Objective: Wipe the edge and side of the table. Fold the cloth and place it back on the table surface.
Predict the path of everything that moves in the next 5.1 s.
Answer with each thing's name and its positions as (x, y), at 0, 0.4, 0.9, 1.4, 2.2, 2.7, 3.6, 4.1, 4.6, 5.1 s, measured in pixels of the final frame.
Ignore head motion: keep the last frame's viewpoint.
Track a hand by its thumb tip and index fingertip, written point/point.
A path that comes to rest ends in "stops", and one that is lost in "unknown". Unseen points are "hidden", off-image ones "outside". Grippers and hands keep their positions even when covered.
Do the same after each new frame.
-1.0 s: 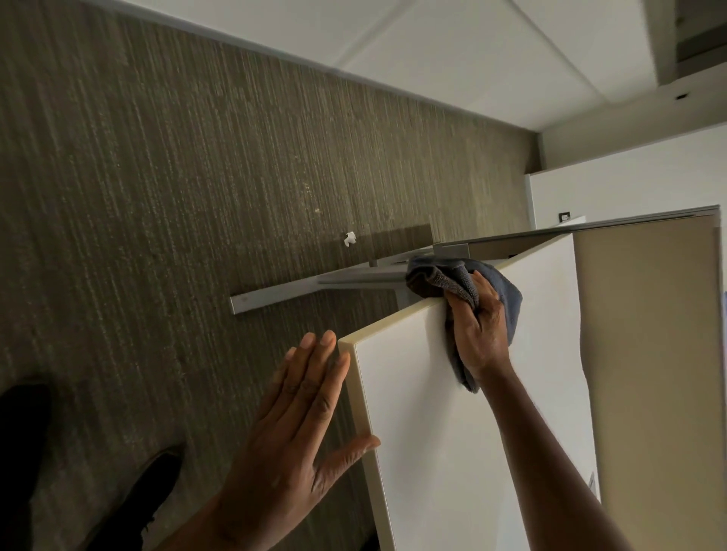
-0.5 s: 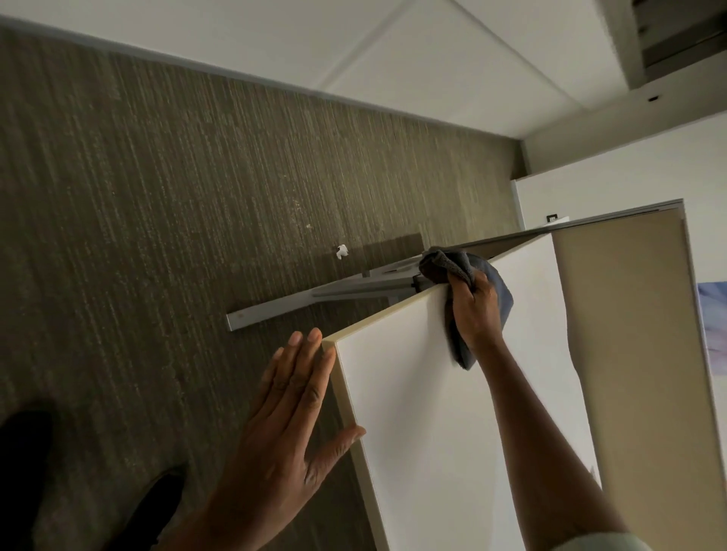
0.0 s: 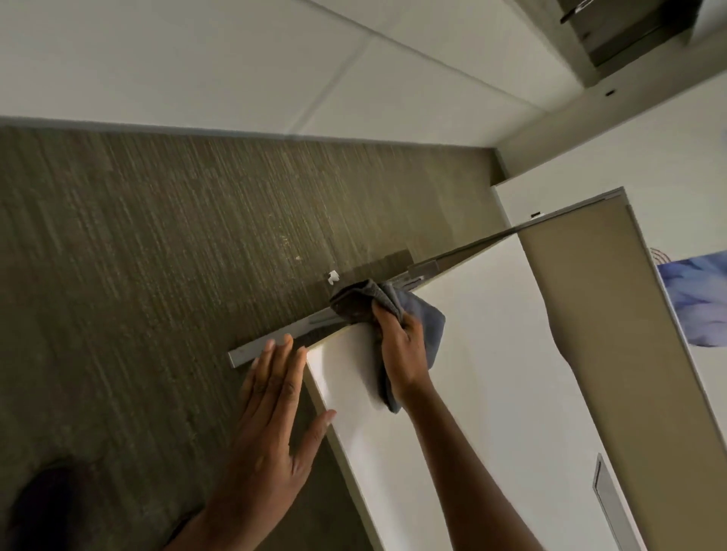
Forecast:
blue-gray cloth: (395, 323) (357, 342) (382, 310) (410, 300) (519, 254) (581, 297) (563, 287) (559, 284) (523, 291) (527, 291)
left hand: (335, 412)/(298, 349) (314, 384)/(287, 321) (335, 312)/(322, 284) (380, 189)/(364, 243) (497, 238)/(507, 229) (594, 268)/(598, 254) (560, 262)/(564, 245) (550, 261)/(551, 236) (516, 269)/(520, 254) (515, 271)/(518, 251)
right hand: (377, 303)/(367, 301) (351, 316)/(337, 324) (418, 281)/(385, 282) (431, 300)/(399, 291) (467, 340)/(550, 254) (561, 332)/(514, 330) (592, 313)/(585, 310) (587, 308)/(586, 305) (538, 313)/(539, 316) (537, 315)/(554, 319)

